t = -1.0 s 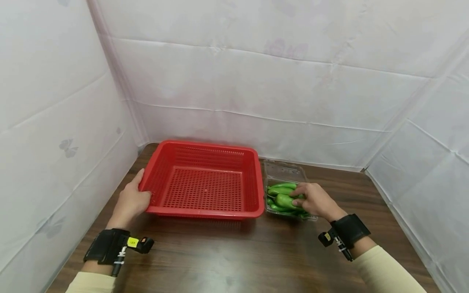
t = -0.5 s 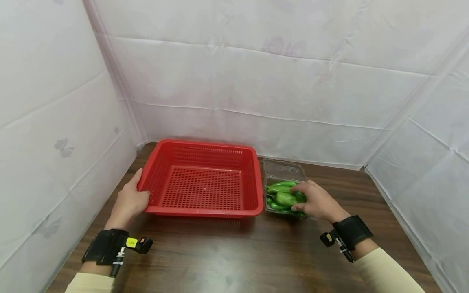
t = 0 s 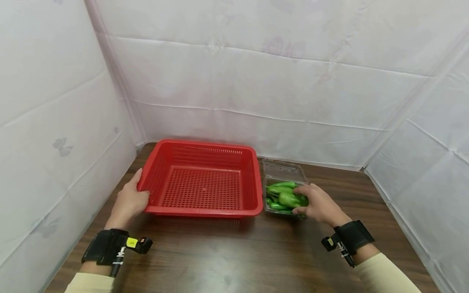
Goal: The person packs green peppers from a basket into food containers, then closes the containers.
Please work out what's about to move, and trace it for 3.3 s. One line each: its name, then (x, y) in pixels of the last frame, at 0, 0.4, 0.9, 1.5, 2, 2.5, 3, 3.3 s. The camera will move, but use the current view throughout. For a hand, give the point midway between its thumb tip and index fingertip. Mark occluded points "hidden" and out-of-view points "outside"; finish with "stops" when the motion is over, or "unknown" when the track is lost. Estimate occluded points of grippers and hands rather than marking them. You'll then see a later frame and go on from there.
left hand: (135, 180) (135, 180) (135, 180) (129, 170) (273, 224) (273, 206) (271, 206) unknown
right hand: (287, 202) (292, 203) (292, 204) (292, 205) (291, 205) (306, 176) (300, 179) (304, 175)

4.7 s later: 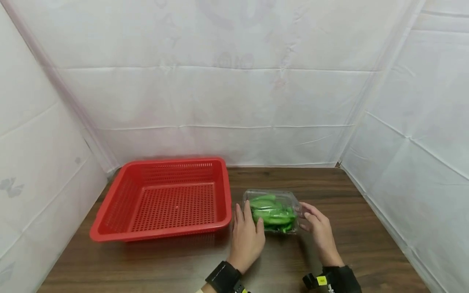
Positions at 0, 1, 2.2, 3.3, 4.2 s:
left hand: (248, 210) (239, 215) (240, 221) stops
right hand: (298, 208) (292, 220) (294, 226) stops

